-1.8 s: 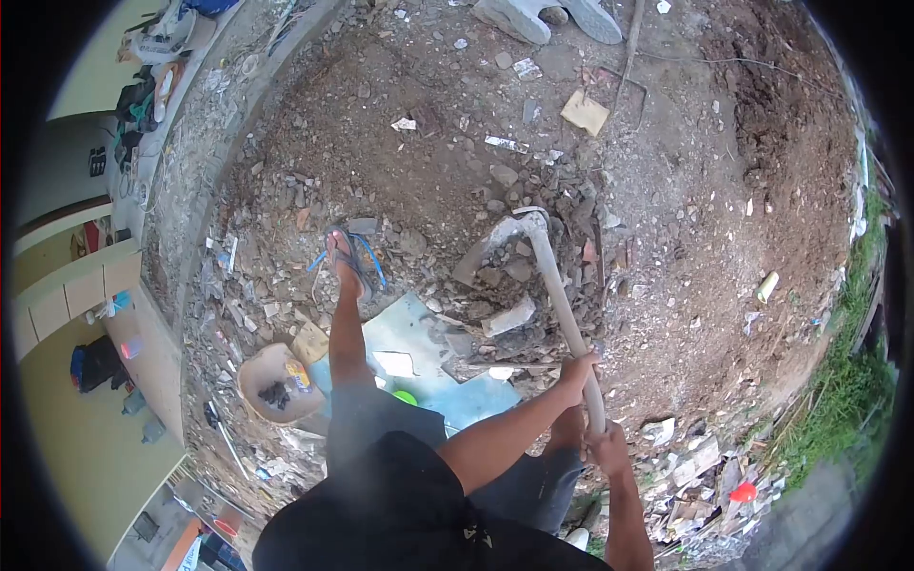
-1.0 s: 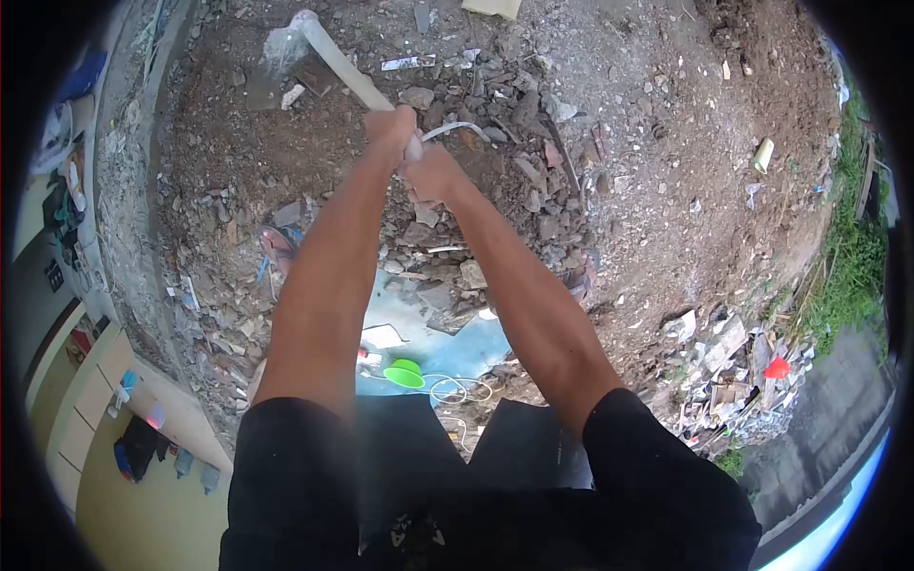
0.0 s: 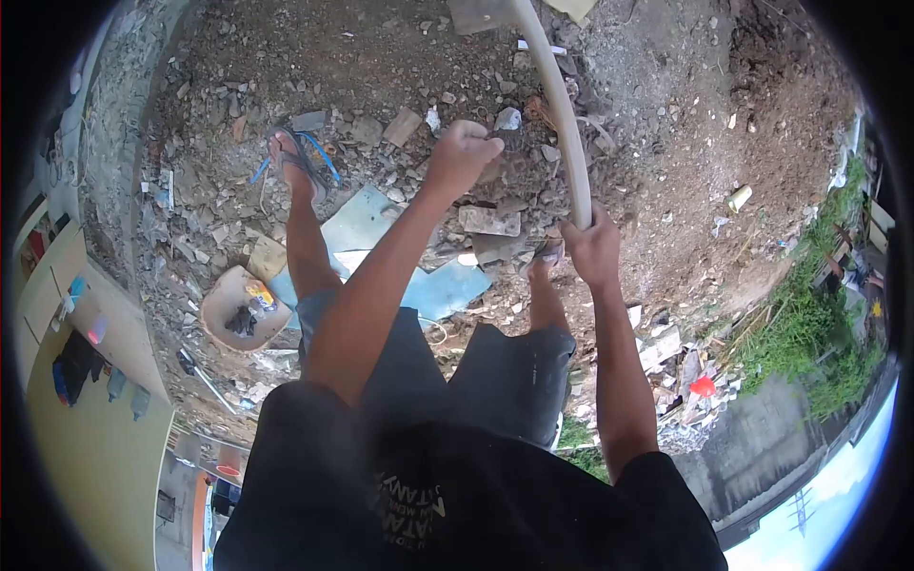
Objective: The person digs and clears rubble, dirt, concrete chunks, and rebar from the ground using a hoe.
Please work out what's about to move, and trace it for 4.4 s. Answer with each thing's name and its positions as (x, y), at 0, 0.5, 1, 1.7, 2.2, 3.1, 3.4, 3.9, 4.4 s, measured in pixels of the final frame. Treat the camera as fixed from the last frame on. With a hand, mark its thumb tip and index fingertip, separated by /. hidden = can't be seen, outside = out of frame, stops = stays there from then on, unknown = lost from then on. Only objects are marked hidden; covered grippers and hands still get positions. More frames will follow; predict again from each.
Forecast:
hoe with pale wooden handle: (550, 74) outside outside outside hidden (182, 14) (228, 10) (219, 13) (183, 13)
left hand: (497, 143)/(485, 136) (234, 261)/(241, 255) (158, 207)/(165, 203) unknown
right hand: (569, 221)/(575, 217) (384, 39)/(404, 32) outside outside unknown

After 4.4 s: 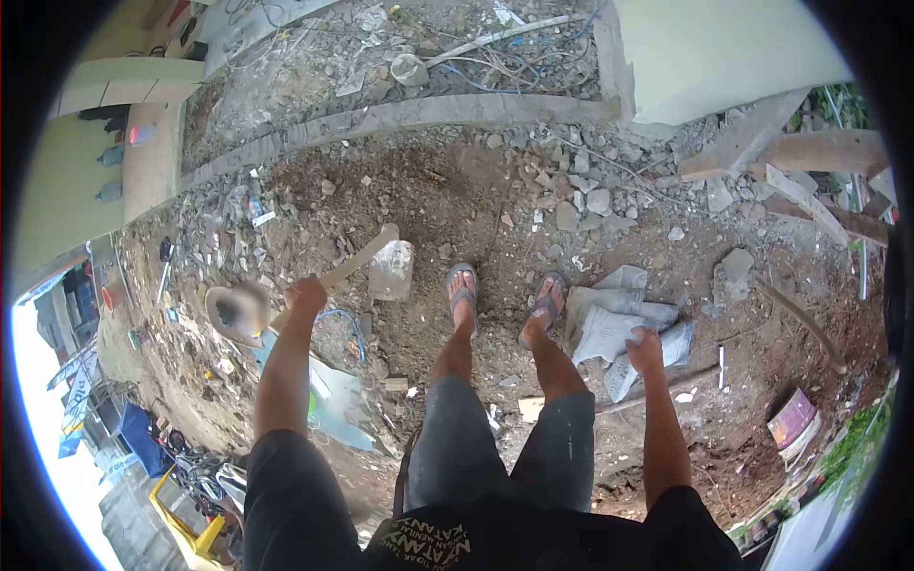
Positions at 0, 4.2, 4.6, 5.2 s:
hoe with pale wooden handle: (351, 264) hidden hidden (391, 255)
gray rubber boot: (607, 301) hidden (626, 324) (733, 341)

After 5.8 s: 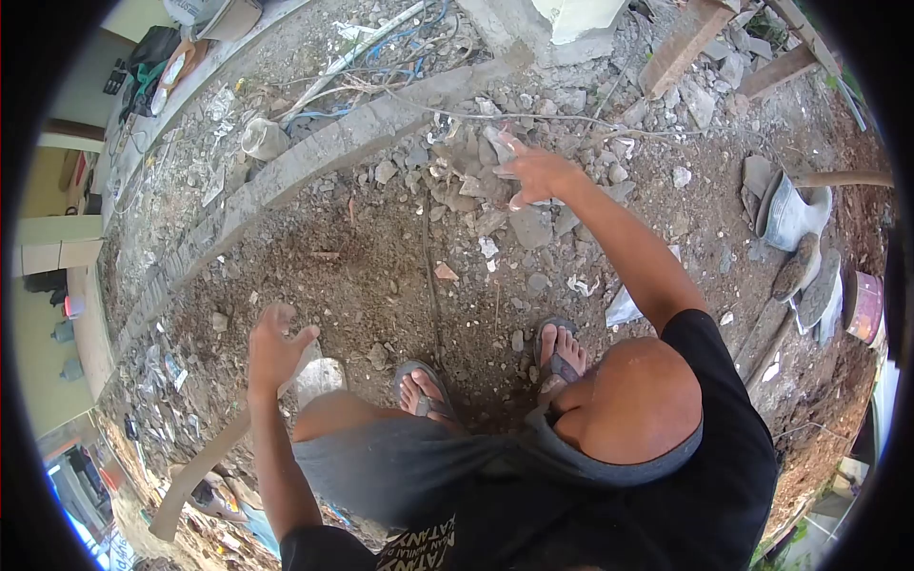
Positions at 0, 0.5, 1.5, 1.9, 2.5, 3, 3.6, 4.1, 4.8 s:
short dirt-covered rebar piece: (431, 278) (429, 265) (428, 288) (431, 305) (457, 239) (467, 251) (489, 258) (439, 270) (471, 264)
handful of gray concrete chunks: (511, 178) (519, 156) (525, 184) (545, 192) stops
left hand: (314, 335)/(291, 315) (441, 184)/(423, 182) (426, 224)/(422, 228) (440, 227)/(430, 230) (470, 237)/(464, 241) (477, 258)/(474, 271) (506, 285)/(473, 283) (433, 292)/(427, 287) (472, 294)/(459, 301)
right hand: (517, 205)/(501, 170) (527, 179)/(522, 167) (539, 188)/(546, 168) (511, 173)/(526, 153) (439, 222)/(464, 223) (455, 234)/(468, 235) (471, 264)/(498, 260) (472, 268)/(464, 238) (442, 233)/(444, 243)

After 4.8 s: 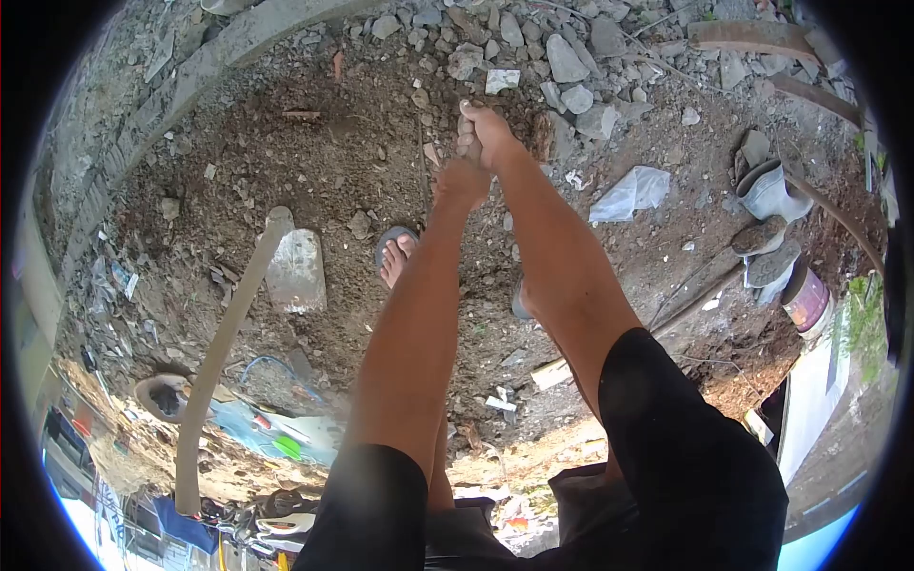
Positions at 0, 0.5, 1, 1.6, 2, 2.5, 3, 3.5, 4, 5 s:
short dirt-covered rebar piece: (468, 136) (533, 386) (821, 408) hidden hidden hidden hidden hidden hidden hidden
handful of gray concrete chunks: (574, 89) (574, 89) (574, 89) (574, 89) (574, 89) (574, 89) (568, 95) (564, 105) (556, 114) (544, 159)
left hand: (482, 173)/(462, 176) (557, 422)/(514, 397) (428, 471)/(406, 457) (550, 451)/(542, 430) (484, 434)/(481, 422) (635, 382)/(619, 324) (558, 172)/(549, 120) (548, 161)/(552, 119) (557, 148)/(539, 127) (517, 181)/(517, 155)
right hand: (458, 105)/(459, 116) (499, 334)/(522, 356) (839, 425)/(843, 419) (738, 481)/(748, 461) (744, 352)/(746, 324) (569, 113)/(577, 51) (573, 109)/(562, 49) (569, 104)/(554, 67) (561, 103)/(552, 70) (551, 126)/(529, 138)

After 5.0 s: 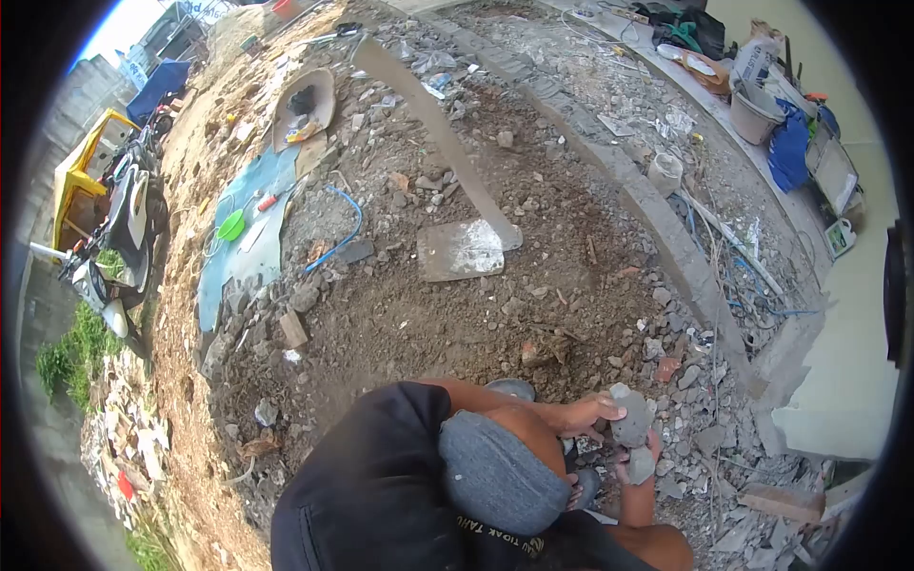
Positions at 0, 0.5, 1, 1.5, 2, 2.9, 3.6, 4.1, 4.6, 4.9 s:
hoe with pale wooden handle: (454, 154) (454, 154) (454, 154) (454, 154) (454, 154) (454, 154) (454, 154) (460, 214) (540, 237) (535, 237)
handful of gray concrete chunks: (633, 428) (250, 321) hidden hidden hidden hidden hidden hidden hidden hidden
long gray cable: hidden hidden hidden (708, 437) (746, 486) hidden hidden (820, 427) stops
left hand: (625, 408)/(629, 408) (247, 372)/(271, 352) (514, 412)/(511, 389) (564, 319)/(570, 299) (684, 408)/(668, 397) (763, 457)/(757, 444) (519, 217)/(539, 176) (432, 227)/(428, 208) (506, 255)/(501, 233) (509, 255)/(499, 234)
right hand: (653, 424)/(636, 415) (274, 318)/(272, 323) (554, 367)/(555, 350) (702, 432)/(722, 423) (762, 495)/(758, 491) unknown

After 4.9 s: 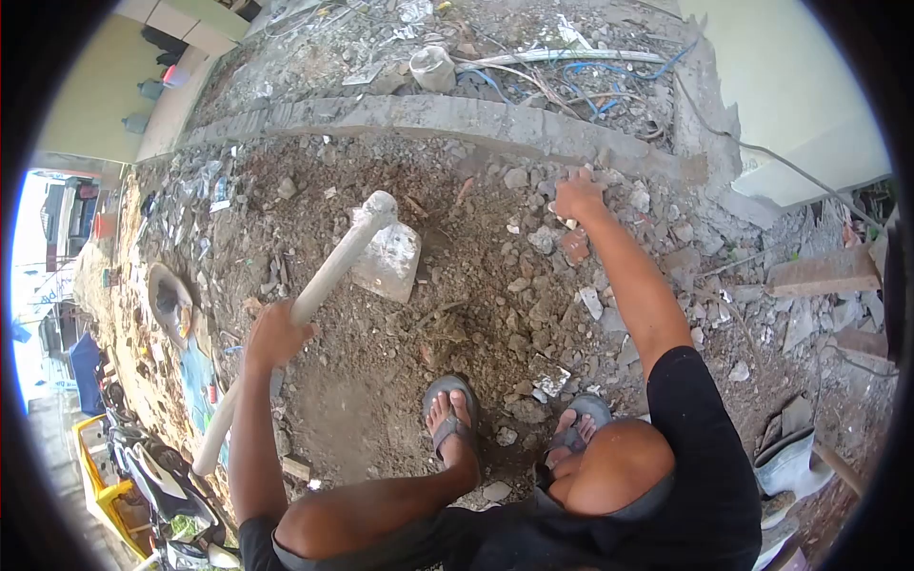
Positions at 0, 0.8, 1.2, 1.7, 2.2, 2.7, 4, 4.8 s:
hoe with pale wooden handle: (326, 281) (313, 302) (311, 309) (309, 311) (308, 320) (304, 368) (335, 218) (433, 247)
small gray rubble pieces: hidden (498, 301) (498, 301) (498, 301) (504, 314) (570, 280) hidden hidden
left hand: (309, 329)/(294, 318) (308, 342)/(294, 330) (309, 343)/(294, 334) (306, 346)/(296, 332) (305, 353)/(299, 342) (316, 375)/(314, 367) (360, 206)/(355, 212) (442, 225)/(441, 229)
right hand: (562, 204)/(564, 188) (567, 234)/(576, 195) (570, 238)/(558, 200) (550, 285)/(536, 224) (569, 254)/(540, 217) (610, 177)/(610, 169) (451, 404)/(449, 358) (546, 333)/(547, 315)

